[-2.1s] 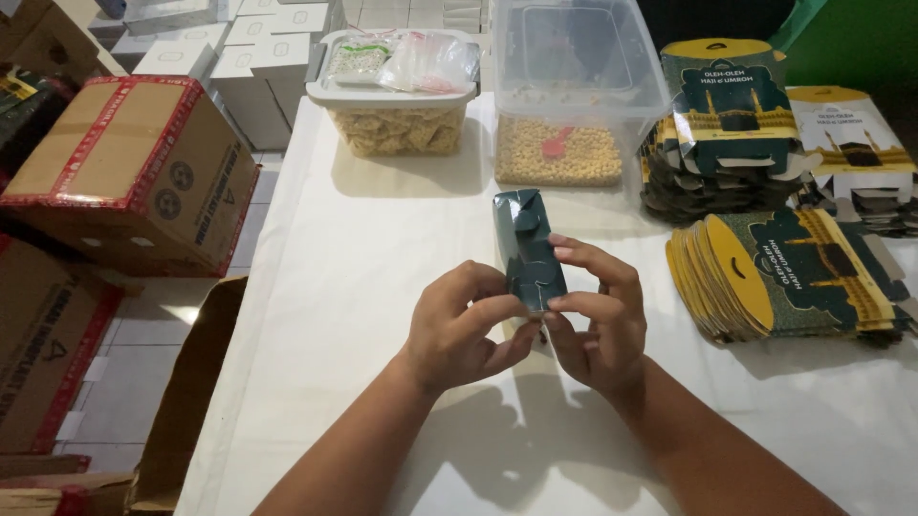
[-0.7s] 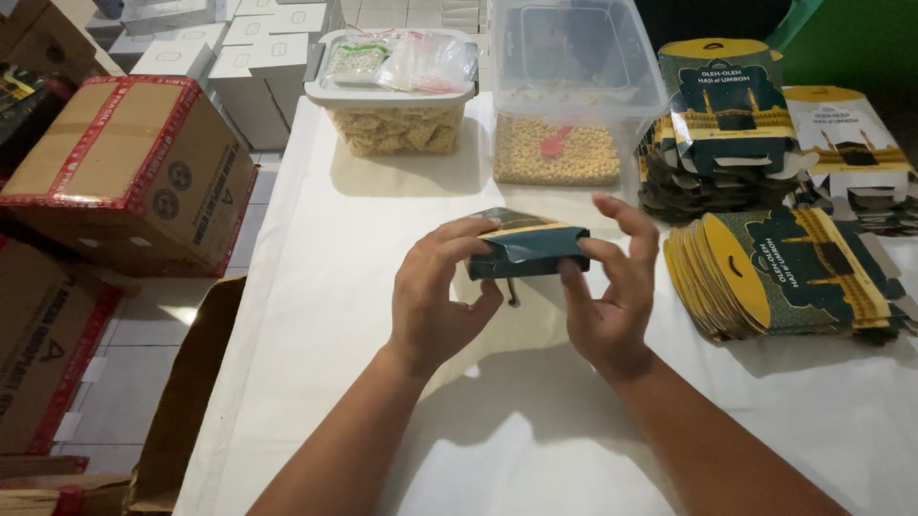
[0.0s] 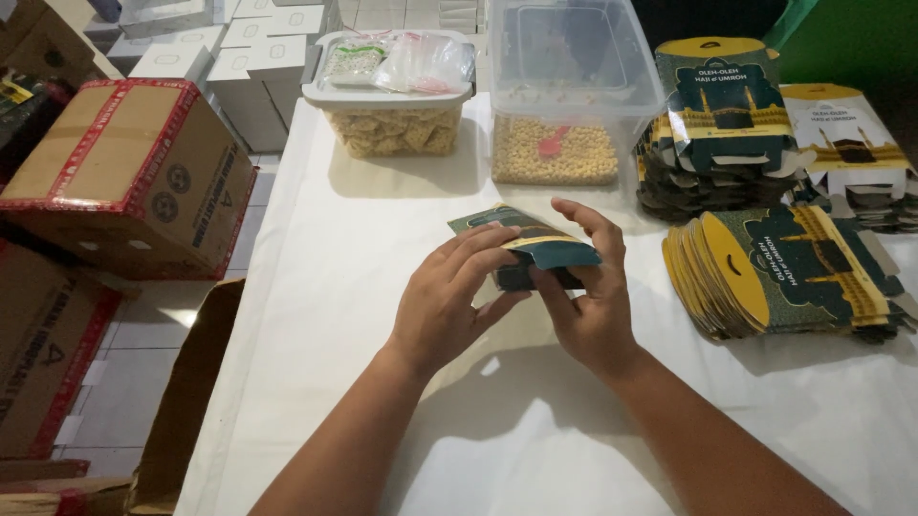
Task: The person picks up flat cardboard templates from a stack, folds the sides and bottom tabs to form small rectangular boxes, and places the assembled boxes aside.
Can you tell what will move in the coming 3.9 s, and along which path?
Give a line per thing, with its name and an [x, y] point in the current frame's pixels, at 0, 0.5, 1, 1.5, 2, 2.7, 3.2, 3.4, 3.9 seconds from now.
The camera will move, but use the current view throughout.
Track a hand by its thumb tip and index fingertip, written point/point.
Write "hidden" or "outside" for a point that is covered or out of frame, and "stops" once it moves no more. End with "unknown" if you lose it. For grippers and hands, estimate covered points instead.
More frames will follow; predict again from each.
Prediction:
green and yellow cardboard gift box: [528, 252] [519, 257] [503, 252] [503, 249] [500, 246] [497, 255] [519, 270] [528, 290] [532, 265]
left hand: [521, 289]/[519, 251] [511, 282]/[519, 248] [506, 282]/[514, 264] [506, 286]/[517, 261] [513, 276]/[504, 264] [475, 264]/[421, 227] [534, 335]/[511, 252] [535, 359]/[527, 287] [535, 331]/[519, 280]
right hand: [533, 266]/[534, 258] [557, 276]/[528, 257] [523, 281]/[514, 249] [526, 275]/[537, 265] [510, 297]/[528, 256] [521, 304]/[571, 253] [598, 388]/[542, 284] [600, 394]/[555, 269] [531, 298]/[568, 230]

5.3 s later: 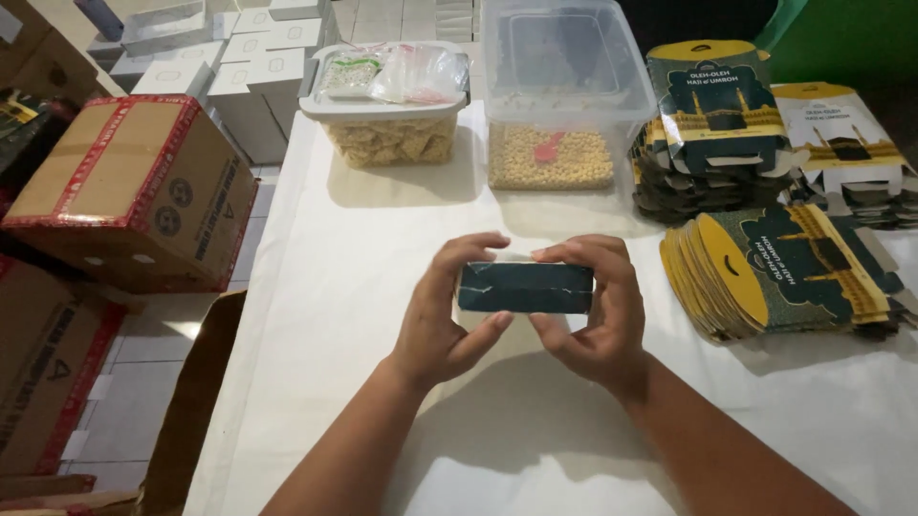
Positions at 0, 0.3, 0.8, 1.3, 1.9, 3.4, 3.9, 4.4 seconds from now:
green and yellow cardboard gift box: [525, 285] [530, 294] [532, 294] [529, 285] [518, 202] [484, 275] [512, 286] [501, 271]
left hand: [514, 316]/[495, 248] [539, 358]/[506, 273] [543, 346]/[509, 280] [517, 311]/[507, 290] [416, 241]/[385, 193] [487, 302]/[499, 220] [516, 324]/[498, 228] [469, 263]/[476, 221]
right hand: [523, 312]/[568, 245] [524, 353]/[565, 262] [531, 338]/[558, 284] [536, 315]/[573, 288] [541, 255]/[625, 196] [576, 271]/[559, 262] [565, 314]/[563, 287] [546, 278]/[552, 252]

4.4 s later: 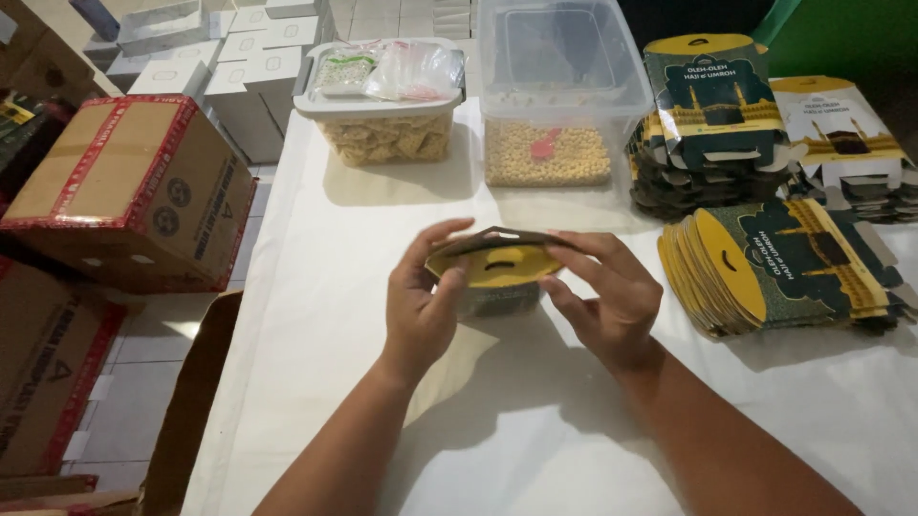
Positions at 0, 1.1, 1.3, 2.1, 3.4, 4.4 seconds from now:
green and yellow cardboard gift box: [498, 271] [496, 274] [504, 275] [500, 248] [102, 316] hidden
green and yellow cardboard gift box: [796, 262] [796, 262] [796, 262] [796, 262] hidden [862, 270]
left hand: [465, 263]/[472, 220] [508, 297]/[474, 284] [504, 297]/[472, 283] [488, 277]/[440, 194] [88, 354]/[73, 334] [525, 310]/[519, 272]
right hand: [543, 278]/[549, 251] [481, 317]/[483, 256] [557, 288]/[536, 239] [518, 273]/[565, 190] [488, 343]/[472, 295] [691, 298]/[718, 250]

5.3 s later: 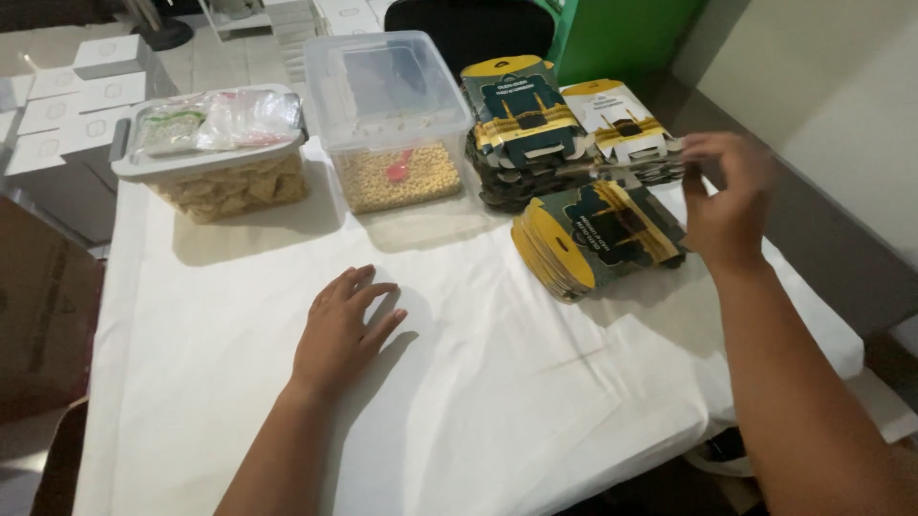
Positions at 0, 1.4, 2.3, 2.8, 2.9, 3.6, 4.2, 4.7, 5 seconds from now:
green and yellow cardboard gift box: [631, 166] [292, 263] [344, 280] [328, 283] [324, 288] [329, 288] [326, 286] [326, 291] [336, 296]
left hand: [399, 314]/[393, 291] [383, 328]/[277, 236] [355, 318]/[352, 296] [331, 299]/[321, 264] [338, 301]/[330, 259] [375, 337]/[354, 310] [380, 338]/[361, 330] [364, 358]/[340, 313] [306, 315]/[270, 246]
right hand: [689, 156]/[686, 159] [342, 360]/[320, 253] [386, 306]/[362, 279] [421, 284]/[404, 256] [415, 303]/[411, 270] [395, 328]/[398, 307] [374, 328]/[371, 325] [395, 358]/[392, 324] [386, 320]/[414, 288]

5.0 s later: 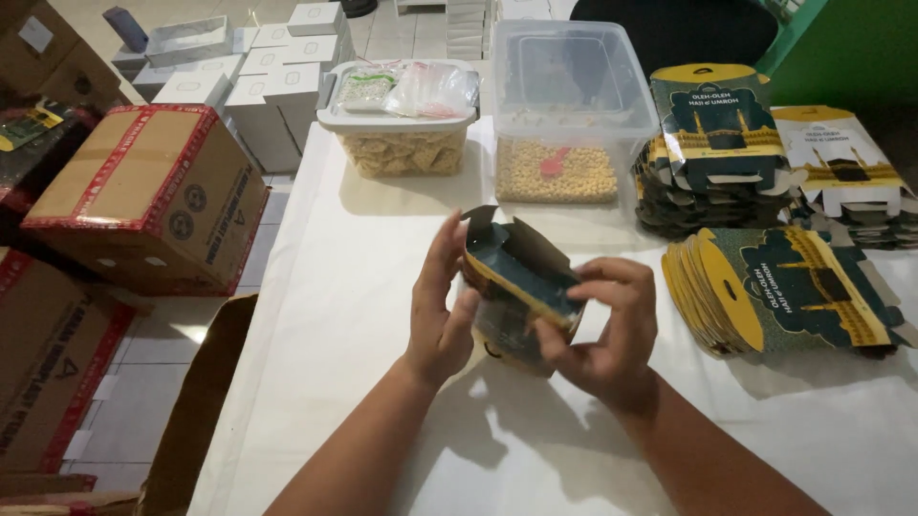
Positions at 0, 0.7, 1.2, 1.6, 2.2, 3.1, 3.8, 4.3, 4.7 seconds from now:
green and yellow cardboard gift box: [519, 290] [548, 275] [534, 288] [526, 283] [518, 266] [531, 273] [538, 278] [521, 280] [515, 274]
left hand: [467, 295]/[449, 219] [544, 353]/[548, 320] [538, 355]/[542, 341] [539, 344]/[528, 342] [498, 289]/[474, 251] [529, 316]/[524, 277] [529, 308]/[522, 280] [511, 313]/[526, 274] [515, 308]/[534, 279]
right hand: [538, 321]/[575, 297] [564, 326]/[551, 304] [554, 342]/[580, 319] [545, 345]/[546, 331] [569, 403]/[580, 312] [528, 295]/[538, 292] [538, 296]/[548, 307] [551, 298]/[539, 276] [535, 297]/[537, 282]

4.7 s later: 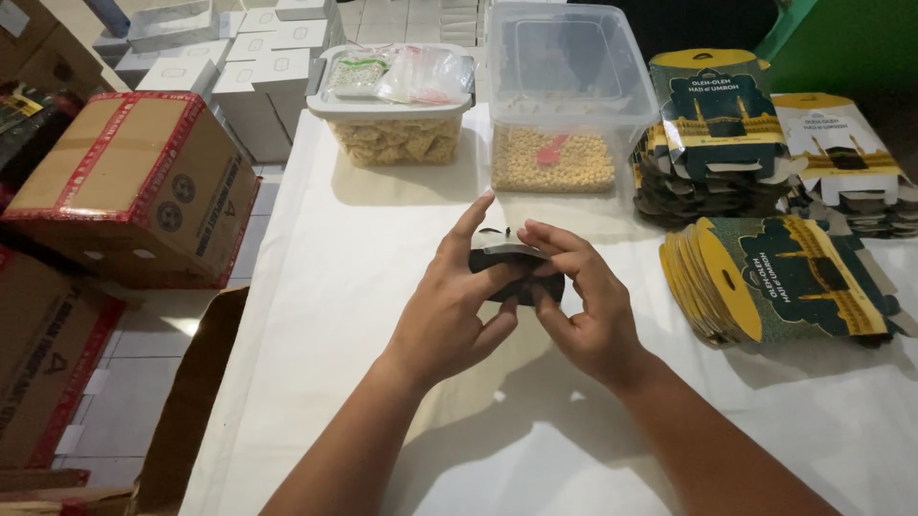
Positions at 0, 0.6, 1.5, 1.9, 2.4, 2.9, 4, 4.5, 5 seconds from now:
green and yellow cardboard gift box: [512, 265] [511, 265] [510, 251] [509, 252] [509, 259] [539, 291] [531, 279] [530, 255] [542, 289]
left hand: [511, 300]/[531, 269] [518, 305]/[519, 280] [501, 277]/[477, 250] [499, 272]/[474, 250] [501, 308]/[472, 227] [556, 368]/[529, 302] [551, 351]/[525, 272] [535, 321]/[468, 207] [545, 351]/[518, 270]
right hand: [532, 288]/[535, 273] [528, 290]/[526, 274] [547, 276]/[557, 241] [543, 280]/[561, 244] [506, 350]/[536, 265] [602, 367]/[564, 274] [540, 298]/[556, 233] [546, 288]/[579, 229] [543, 351]/[587, 250]

